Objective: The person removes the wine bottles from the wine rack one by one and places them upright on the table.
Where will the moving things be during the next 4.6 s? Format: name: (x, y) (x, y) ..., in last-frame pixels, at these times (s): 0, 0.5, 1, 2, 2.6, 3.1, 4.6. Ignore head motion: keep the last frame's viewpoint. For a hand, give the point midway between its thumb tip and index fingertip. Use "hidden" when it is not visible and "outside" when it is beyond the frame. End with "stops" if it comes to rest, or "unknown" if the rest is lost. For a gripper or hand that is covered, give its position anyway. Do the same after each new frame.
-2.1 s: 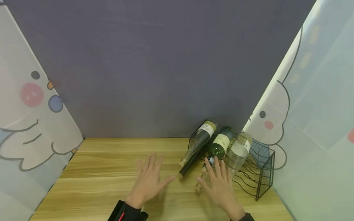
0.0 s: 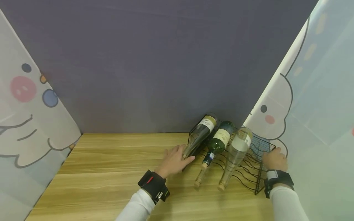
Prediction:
left hand: (190, 152) (192, 150) (193, 149) (190, 149) (191, 150) (191, 152) (189, 160)
right hand: (277, 155) (276, 162) stops

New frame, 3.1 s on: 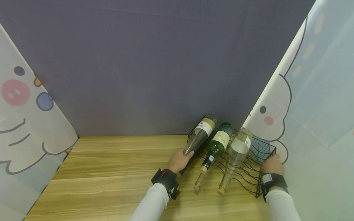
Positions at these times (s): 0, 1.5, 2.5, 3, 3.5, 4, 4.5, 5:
clear wine bottle with white and gold label: (197, 138) (195, 141) (194, 139) (197, 138) (189, 135) (183, 135) (172, 135) (164, 135)
left hand: (190, 155) (188, 163) (184, 163) (181, 164) (175, 160) (169, 159) (158, 160) (151, 160)

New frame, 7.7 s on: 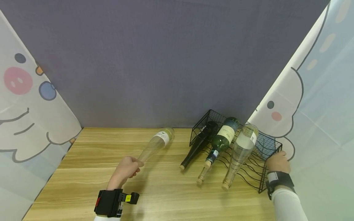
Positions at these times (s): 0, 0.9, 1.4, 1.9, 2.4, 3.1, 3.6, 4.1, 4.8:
clear wine bottle with white and gold label: (154, 145) (152, 144) (148, 139) (149, 139) (151, 143) (146, 142) (144, 143) (147, 142) (148, 147)
left hand: (140, 167) (132, 156) (121, 148) (119, 146) (117, 149) (116, 141) (117, 144) (129, 145) (153, 151)

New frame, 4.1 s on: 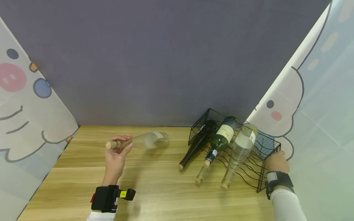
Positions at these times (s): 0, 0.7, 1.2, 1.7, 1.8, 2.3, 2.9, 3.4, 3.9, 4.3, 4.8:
left hand: (126, 144) (151, 151) (153, 158) (152, 152) (152, 151) (150, 143) (149, 138) (144, 135) (147, 131) stops

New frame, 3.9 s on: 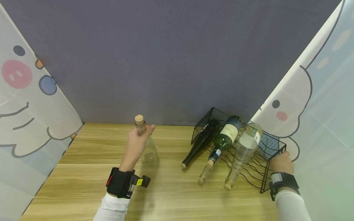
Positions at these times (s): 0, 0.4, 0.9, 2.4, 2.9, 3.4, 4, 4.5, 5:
clear wine bottle with white and gold label: (147, 145) (147, 146) (147, 145) (148, 144) (147, 142) (144, 141) (138, 138) (133, 136) (126, 133)
left hand: (151, 129) (152, 129) (151, 130) (151, 132) (149, 131) (146, 130) (139, 127) (132, 123) (124, 121)

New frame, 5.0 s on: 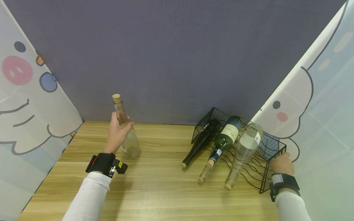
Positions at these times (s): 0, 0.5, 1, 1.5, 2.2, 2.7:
clear wine bottle with white and gold label: (127, 132) (123, 131) (120, 130) (114, 129) (107, 128) (104, 127)
left hand: (125, 120) (121, 119) (117, 118) (110, 115) (102, 113) (98, 113)

